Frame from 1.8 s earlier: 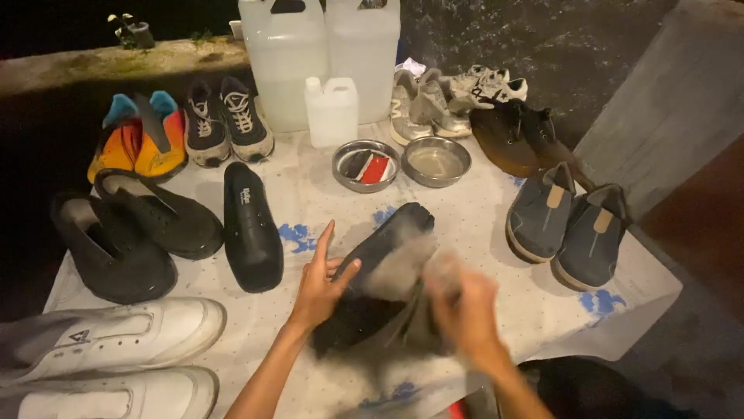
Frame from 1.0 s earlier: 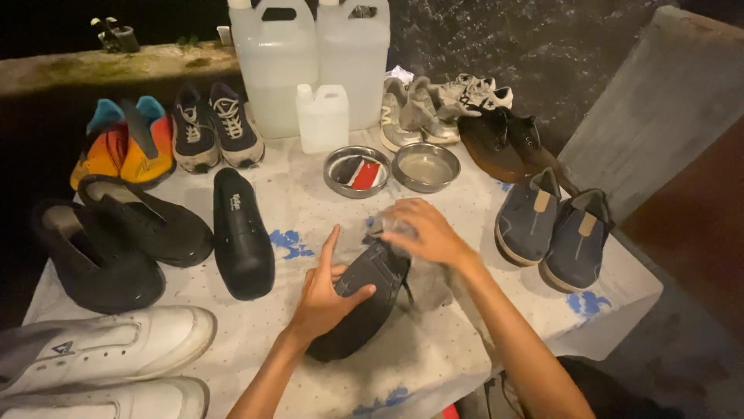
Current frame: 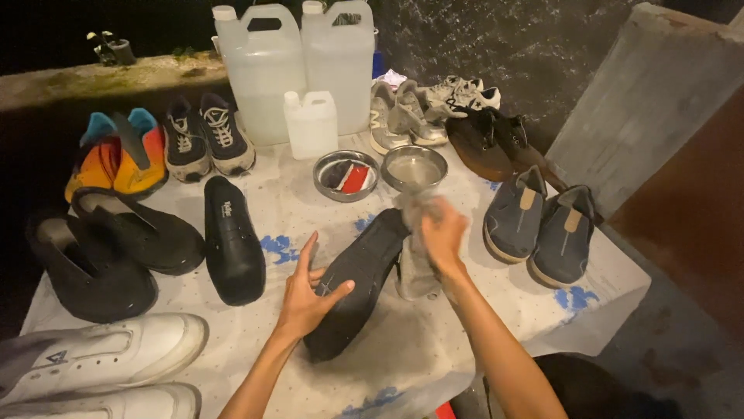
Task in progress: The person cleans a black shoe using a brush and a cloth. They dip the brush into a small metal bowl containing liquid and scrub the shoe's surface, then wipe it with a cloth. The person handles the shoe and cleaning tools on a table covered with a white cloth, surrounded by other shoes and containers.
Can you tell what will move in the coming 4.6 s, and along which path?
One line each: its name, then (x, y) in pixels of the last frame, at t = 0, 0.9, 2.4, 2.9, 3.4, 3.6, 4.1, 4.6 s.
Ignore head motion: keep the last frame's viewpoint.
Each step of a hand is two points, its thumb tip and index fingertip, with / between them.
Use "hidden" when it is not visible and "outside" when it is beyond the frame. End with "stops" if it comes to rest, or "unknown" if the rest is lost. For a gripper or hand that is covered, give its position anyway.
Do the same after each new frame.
black leather shoe: (356, 283) (358, 267) (359, 273) (360, 286) (343, 290) stops
grey cloth: (418, 250) (483, 267) (427, 271) stops
small black brush: (335, 175) (335, 175) (335, 175) (335, 175) (329, 180) (329, 177) (326, 177) (334, 156)
left hand: (355, 282)/(316, 229) (337, 292)/(296, 223) (363, 264)/(377, 230) (369, 262)/(376, 228) (356, 276)/(368, 233) (358, 276)/(369, 232) (354, 267)/(363, 228) (354, 264)/(364, 230)
right hand: (425, 218)/(434, 202) (473, 223)/(483, 232) (406, 259)/(395, 222) (344, 173)/(334, 174) (340, 171)/(325, 180) (339, 163)/(325, 167) (336, 169)/(330, 173) (346, 168)/(339, 151)

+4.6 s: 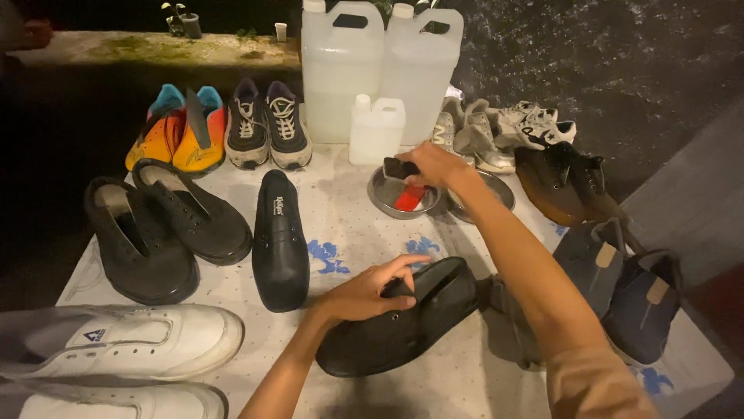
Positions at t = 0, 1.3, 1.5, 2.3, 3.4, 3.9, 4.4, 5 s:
small black brush: (400, 169) (408, 173) (407, 174) (411, 173) (411, 172) (408, 150) (412, 148) (406, 159)
left hand: (418, 299)/(431, 260) (407, 302)/(422, 268) (410, 303)/(427, 273) (413, 306)/(426, 292) (409, 307)/(417, 305) stops
right hand: (407, 183)/(402, 163) (409, 185)/(407, 156) (408, 187)/(407, 158) (411, 187)/(411, 158) (409, 184)/(409, 157) (410, 160)/(400, 149) (415, 161)/(407, 141) (411, 169)/(400, 158)

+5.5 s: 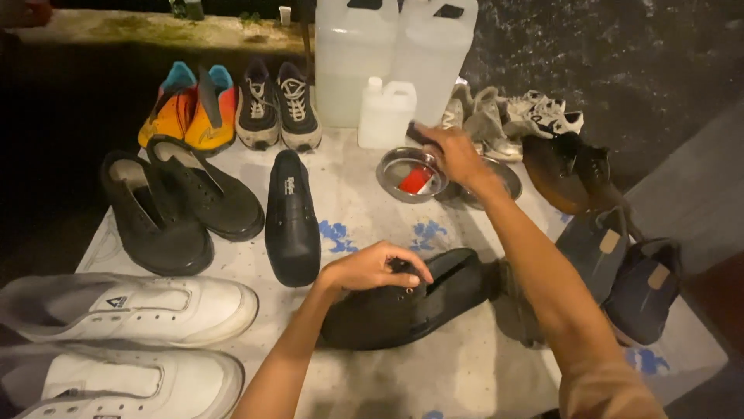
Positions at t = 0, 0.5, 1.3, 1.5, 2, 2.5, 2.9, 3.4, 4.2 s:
small black brush: (418, 133) (411, 137) (420, 151) (426, 151) (484, 149) (484, 175) (482, 177) (497, 160) (498, 158)
right hand: (421, 148)/(416, 130) (418, 149)/(406, 134) (422, 162)/(423, 160) (428, 160)/(425, 154) (474, 160)/(477, 145) (483, 182)/(481, 168) (478, 185)/(477, 171) (492, 173)/(506, 154) (494, 171)/(507, 149)

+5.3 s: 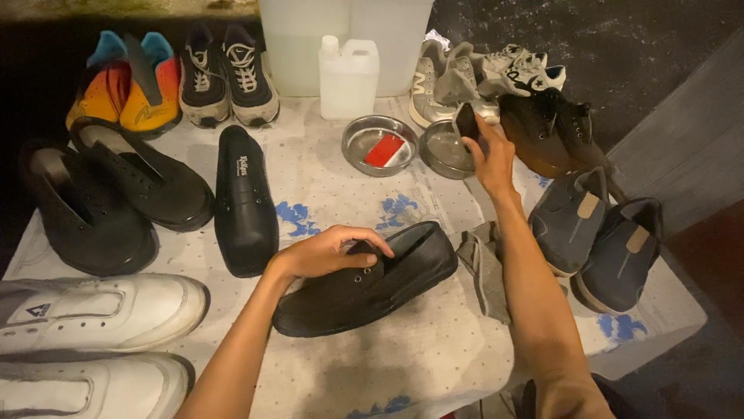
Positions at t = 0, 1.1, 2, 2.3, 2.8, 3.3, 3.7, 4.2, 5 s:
black leather shoe: (366, 283) (365, 278) (363, 279) (363, 278) (362, 278) (360, 280) (358, 278) (355, 271) (357, 270)
small black brush: (466, 122) (467, 123) (461, 128) (462, 126) (465, 121) (467, 98) (467, 116) (467, 126) (473, 129)
left hand: (382, 259)/(395, 255) (379, 253)/(391, 253) (378, 253)/(390, 249) (379, 252)/(392, 250) (374, 253)/(391, 249) (374, 257)/(392, 252) (372, 252)/(390, 248) (366, 243)/(385, 238) (365, 314)/(375, 262)
right hand: (461, 135)/(473, 112) (463, 138)/(477, 113) (458, 142)/(468, 119) (457, 139)/(469, 117) (462, 135)/(474, 114) (469, 102)/(460, 96) (479, 133)/(465, 123) (479, 133)/(460, 128) (480, 140)/(467, 119)

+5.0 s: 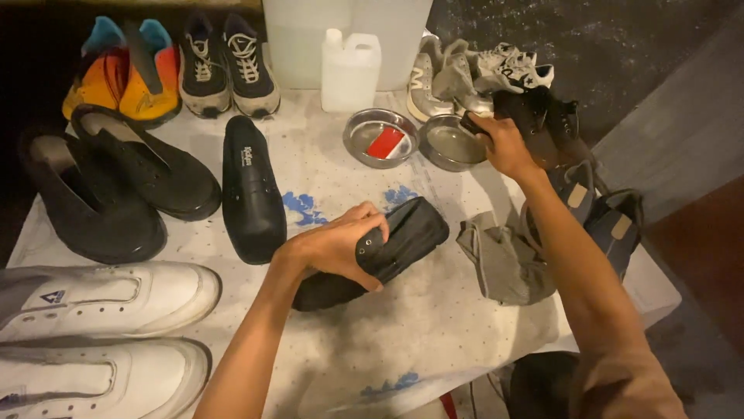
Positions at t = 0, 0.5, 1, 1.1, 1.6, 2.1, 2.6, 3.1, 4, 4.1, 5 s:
black leather shoe: (371, 254) (371, 248) (372, 248) (371, 248) (370, 246) (369, 246) (366, 245) (356, 247) stops
small black brush: (473, 123) (473, 119) (464, 130) (470, 111) (478, 108) (472, 109) (441, 182) (423, 228) (414, 232) (426, 217) (433, 216)
left hand: (380, 295)/(387, 246) (376, 285)/(402, 230) (391, 255)/(400, 241) (391, 259)/(399, 244) (390, 256)/(399, 242) (388, 252)/(399, 239) (385, 254)/(394, 217) (380, 244)/(387, 213) stops
right hand: (479, 134)/(468, 113) (491, 144)/(473, 109) (480, 156)/(462, 116) (485, 137)/(477, 104) (487, 127)/(478, 99) (476, 124)/(473, 98) (456, 199)/(434, 168) (446, 245)/(409, 225) (404, 249)/(400, 222) (415, 235)/(416, 207) (423, 228)/(430, 199)

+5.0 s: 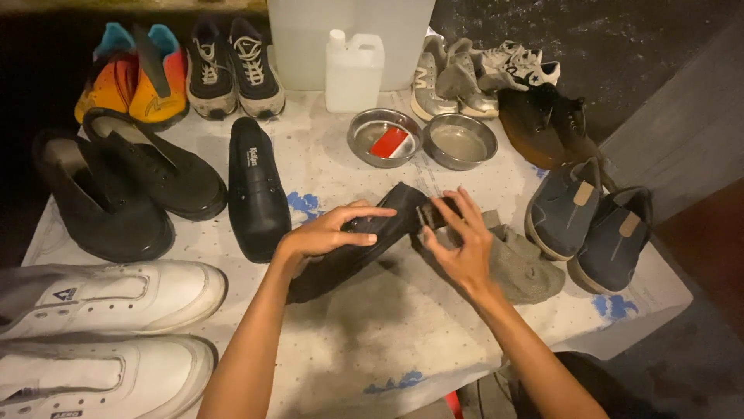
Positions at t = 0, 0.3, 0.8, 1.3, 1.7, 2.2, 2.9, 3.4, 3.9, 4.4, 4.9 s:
small black brush: (435, 214) (426, 218) (437, 213) (436, 214) (435, 213) (446, 205) (440, 213) (428, 222) (445, 209) (440, 206) (420, 226)
right hand: (425, 226)/(431, 197) (417, 230)/(423, 200) (429, 223)/(435, 198) (432, 222)/(430, 196) (427, 221)/(428, 200) (442, 211)/(444, 192) (436, 218)/(439, 194) (420, 233)/(420, 207) (441, 214)/(445, 193) (435, 212)/(439, 189) (414, 239)/(416, 211)

